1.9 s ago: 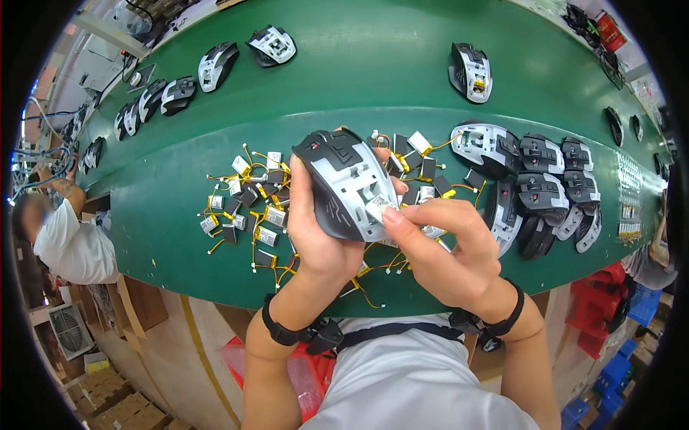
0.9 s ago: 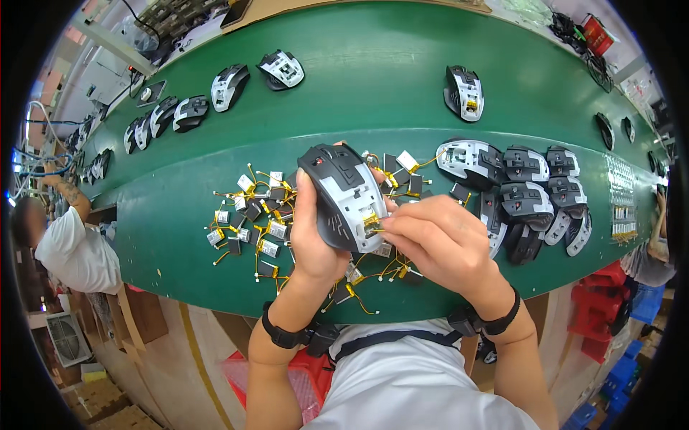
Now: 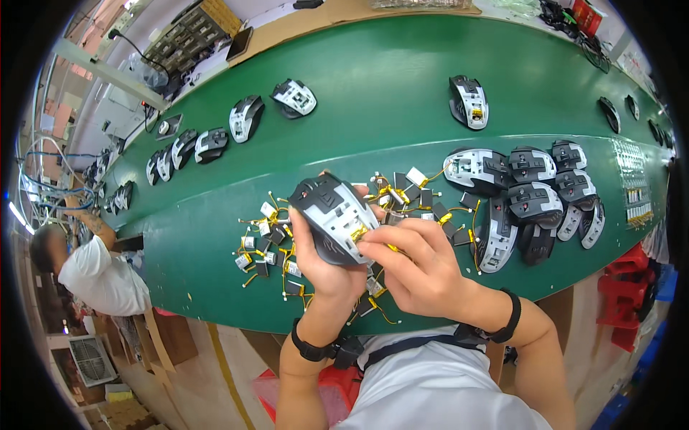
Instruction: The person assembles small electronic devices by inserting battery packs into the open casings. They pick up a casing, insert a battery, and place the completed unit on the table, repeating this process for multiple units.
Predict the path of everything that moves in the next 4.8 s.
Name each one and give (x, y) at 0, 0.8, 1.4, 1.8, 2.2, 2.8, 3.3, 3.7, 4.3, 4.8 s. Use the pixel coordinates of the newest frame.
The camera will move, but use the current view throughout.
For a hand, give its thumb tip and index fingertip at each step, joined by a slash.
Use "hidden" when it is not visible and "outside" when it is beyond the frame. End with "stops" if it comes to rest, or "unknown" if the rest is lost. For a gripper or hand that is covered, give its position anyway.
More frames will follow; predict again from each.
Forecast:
black and silver mouse casing: (336, 218) (343, 204) (386, 109) stops
black and silver mouse casing: (294, 98) (294, 98) (294, 98) (293, 93) (306, 111) (335, 214) (355, 238) (356, 242) (352, 240) (359, 241)
silver battery with yellow wires: (360, 233) (362, 222) (387, 119) stops
left hand: (287, 212)/(331, 179) (297, 170)/(351, 151) (371, 87)/(344, 90) (322, 103)/(294, 88) (324, 122)/(289, 98) (337, 215)/(339, 171) (390, 258)/(362, 184) (393, 264)/(355, 183) (357, 285)/(362, 194) (368, 265)/(369, 191)
right hand: (393, 266)/(372, 247) (405, 250)/(395, 232) (402, 231)/(398, 204) (392, 221)/(385, 210) (398, 216)/(398, 209) (407, 246)/(414, 241) (400, 232)/(411, 233) (397, 231)/(410, 234) (395, 240)/(394, 227) (395, 243)/(400, 237)

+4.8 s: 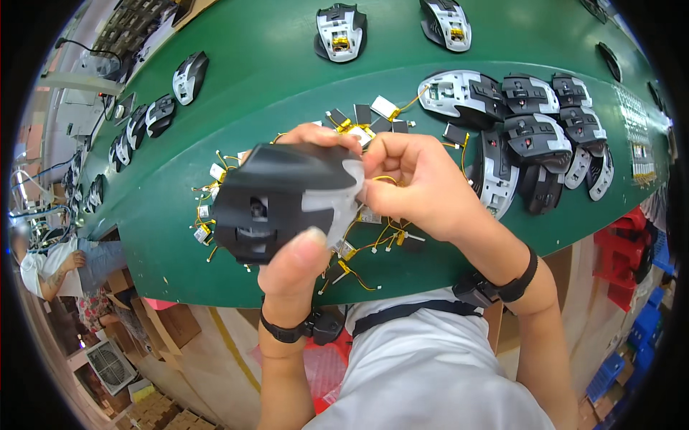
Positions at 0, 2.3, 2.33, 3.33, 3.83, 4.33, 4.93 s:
black and silver mouse casing: (289, 201) (298, 184) (295, 184) (255, 183) (269, 184) (264, 188) (258, 53)
silver battery with yellow wires: hidden (361, 207) (360, 206) (310, 183) (324, 190) (304, 216) (252, 66)
left hand: (302, 236)/(304, 128) (256, 152)/(332, 128) (255, 152)/(334, 128) (217, 172)/(274, 132) (225, 162)/(289, 125) (230, 164)/(291, 120) (245, 48)/(237, 55)
right hand: (356, 194)/(364, 185) (365, 216)/(371, 199) (365, 217)/(372, 198) (364, 226)/(322, 197) (379, 212)/(340, 200) (388, 191)/(368, 181) (356, 140)/(359, 124)

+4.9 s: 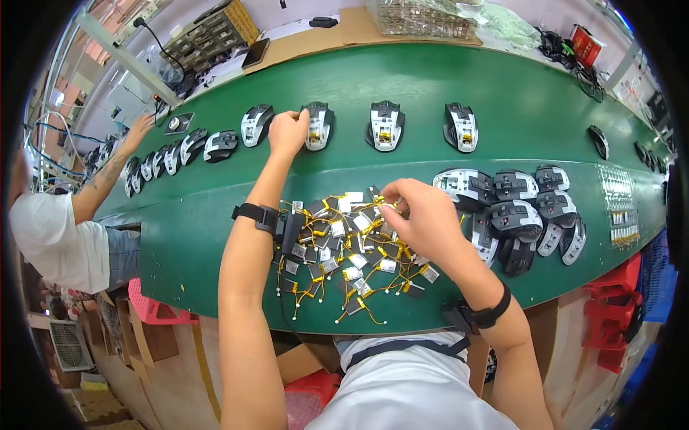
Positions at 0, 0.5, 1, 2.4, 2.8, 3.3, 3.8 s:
black and silver mouse casing: (256, 125) (250, 123) (270, 167) (326, 210) (335, 217) (342, 220) (336, 229)
left hand: (303, 116)/(293, 118) (274, 123)/(240, 121) (252, 153)/(276, 143) (293, 192)/(355, 183) (309, 197)/(359, 192) (314, 193)/(358, 202) (317, 189)/(355, 201)
right hand: (384, 211)/(387, 199) (376, 202)/(375, 195) (369, 225)/(368, 226) (371, 249)/(373, 240) (375, 259)/(373, 245) (378, 261)/(380, 248) (376, 255)/(379, 247)

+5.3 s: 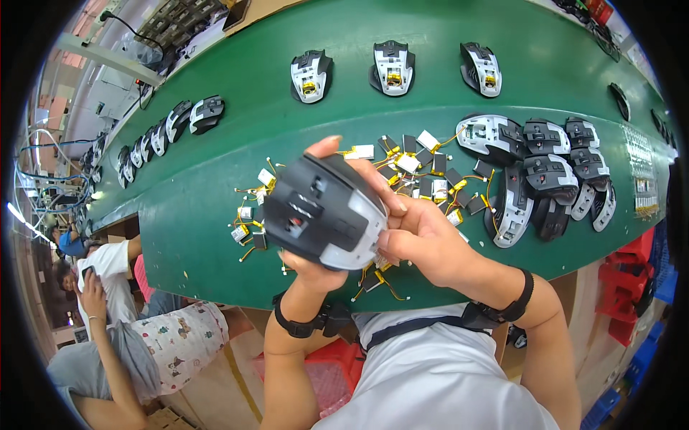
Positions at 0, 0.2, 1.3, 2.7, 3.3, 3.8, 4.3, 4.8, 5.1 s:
black and silver mouse casing: (323, 212) (317, 202) (340, 181) (328, 189) (335, 183) (252, 86) (261, 85) stops
black and silver mouse casing: (207, 114) (207, 114) (207, 114) (207, 114) (207, 114) (207, 114) (207, 114) (212, 113) (217, 134)
silver battery with yellow wires: hidden hidden (368, 203) (365, 205) (372, 198) (263, 94) (266, 89) stops
left hand: (264, 279)/(332, 133) (252, 248)/(323, 128) (294, 161)/(358, 142) (269, 181)/(334, 139) (278, 172)/(341, 137) (245, 70)/(259, 73) (236, 77)/(211, 85) (231, 112)/(200, 111) (227, 123)/(211, 116)
right hand: (373, 236)/(358, 226) (373, 242)/(364, 234) (392, 216)/(376, 203) (377, 226)/(378, 211) (396, 225)/(373, 209) (394, 195)/(385, 183) (374, 177)/(370, 171) (384, 172)/(393, 166) (394, 176)/(398, 170)

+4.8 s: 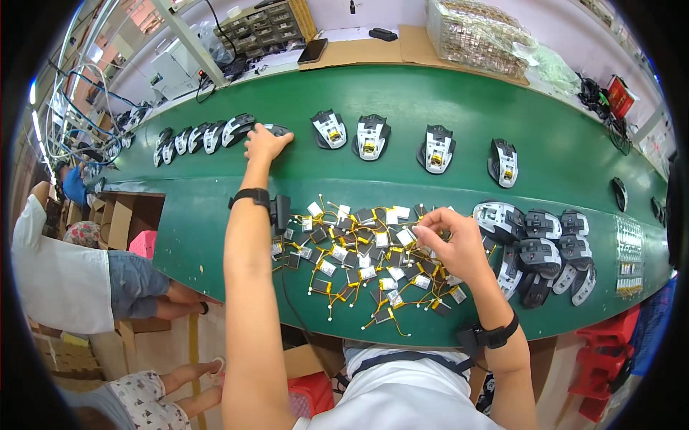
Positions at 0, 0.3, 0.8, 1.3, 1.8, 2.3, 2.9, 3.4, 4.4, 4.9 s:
black and silver mouse casing: (271, 135) (274, 157) (304, 158) (403, 231) (412, 212) (383, 235) (388, 237) (379, 239) (384, 245) (356, 232)
left hand: (286, 142)/(257, 128) (284, 150)/(267, 138) (305, 163)/(296, 147) (407, 238)/(386, 173) (389, 244)/(420, 191) (357, 203)/(397, 193) (363, 206)/(399, 205) (346, 208)/(388, 204) (345, 254)/(379, 185) (325, 229)/(362, 183)
right hand: (416, 230)/(422, 228) (422, 235)/(425, 231) (431, 226)/(432, 224) (433, 222)/(423, 226) (422, 245)/(423, 243) (408, 269)/(411, 262) (410, 269)/(409, 260) (402, 277)/(400, 270) (398, 285)/(388, 291) (406, 284)/(398, 274)

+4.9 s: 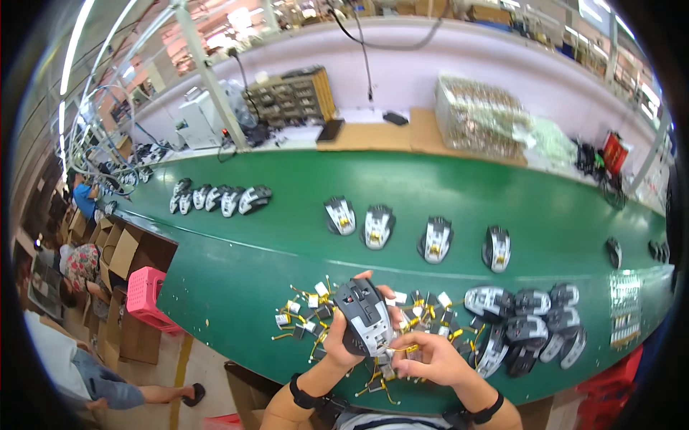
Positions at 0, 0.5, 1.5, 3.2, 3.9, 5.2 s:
black and silver mouse casing: (364, 316) (389, 317) (383, 318) (370, 319) (370, 313) (393, 301)
silver battery with yellow wires: hidden (409, 333) (396, 343) (396, 336) (386, 331) hidden
left hand: (337, 310)/(371, 272) (364, 300)/(389, 280) (355, 294)/(396, 281) (337, 315)/(363, 275) (340, 295)/(380, 276) (371, 281)/(395, 275)
right hand: (403, 358)/(396, 349) (412, 337)/(412, 320) (392, 359)/(403, 339) (397, 348)/(404, 341) (402, 358)/(393, 339) (412, 340)/(410, 327)

